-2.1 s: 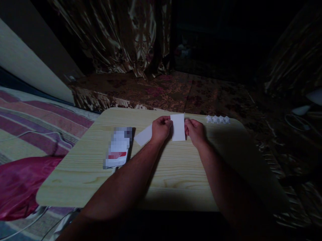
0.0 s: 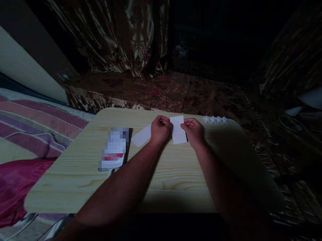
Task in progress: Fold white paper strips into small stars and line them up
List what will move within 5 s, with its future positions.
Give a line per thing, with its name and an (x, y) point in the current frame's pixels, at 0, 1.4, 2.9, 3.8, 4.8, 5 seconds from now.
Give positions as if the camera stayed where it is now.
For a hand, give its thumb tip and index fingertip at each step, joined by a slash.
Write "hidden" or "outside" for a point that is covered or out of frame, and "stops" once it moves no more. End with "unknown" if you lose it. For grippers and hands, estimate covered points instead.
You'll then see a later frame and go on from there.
left hand: (171, 124)/(168, 121) (173, 122)/(169, 122) (177, 125)/(177, 126) (175, 122)/(174, 123) stops
right hand: (181, 124)/(184, 122) (180, 126)/(178, 122) (178, 128)/(177, 120) (176, 128)/(177, 122) stops

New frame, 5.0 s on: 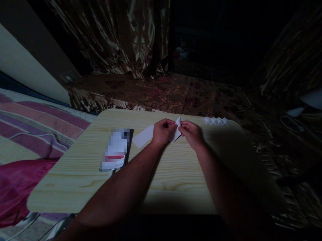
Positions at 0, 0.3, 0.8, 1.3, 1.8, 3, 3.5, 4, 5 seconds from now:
right hand: (178, 128)/(179, 124) (180, 126)/(179, 123) (182, 125)/(182, 122) (183, 125)/(184, 119) (182, 125)/(184, 119) (181, 125)/(183, 120) (181, 125)/(182, 126) (181, 125)/(183, 128) (183, 125)/(185, 127)

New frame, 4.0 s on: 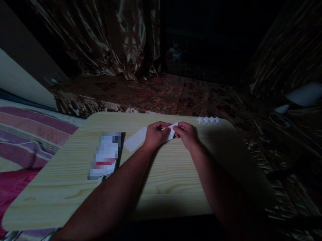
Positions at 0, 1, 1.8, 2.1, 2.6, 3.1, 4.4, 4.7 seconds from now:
right hand: (173, 127)/(176, 129) (175, 126)/(177, 129) (180, 122)/(180, 124) (178, 123)/(179, 126) (178, 123)/(180, 125) (173, 125)/(175, 130) (170, 128)/(172, 132) (170, 130)/(171, 132)

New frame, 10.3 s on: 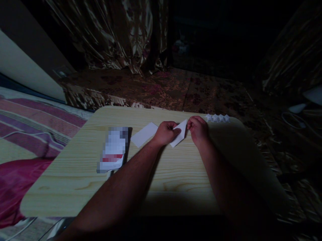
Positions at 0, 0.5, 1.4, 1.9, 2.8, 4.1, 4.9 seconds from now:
white paper strip: (180, 133) (178, 133) (173, 132) (174, 132) (173, 133) (177, 125) (178, 131)
left hand: (181, 131)/(179, 134) (179, 126)/(177, 128) (171, 119)/(169, 121) (177, 125)/(177, 124) (168, 120)/(167, 119) (177, 124)/(176, 120) (177, 125)/(179, 120)
right hand: (190, 119)/(190, 121) (182, 126)/(183, 127) (181, 126)/(180, 128) (178, 127)/(179, 128) (178, 129)/(178, 130) (185, 121)/(184, 122) (181, 123)/(182, 123)

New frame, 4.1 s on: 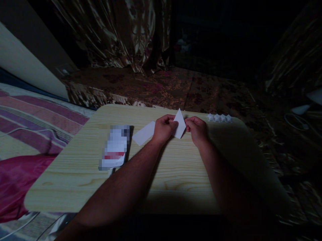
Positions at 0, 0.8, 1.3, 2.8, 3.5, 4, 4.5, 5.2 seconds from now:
white paper strip: (179, 125) (179, 130) (179, 131) (178, 127) (181, 131) stops

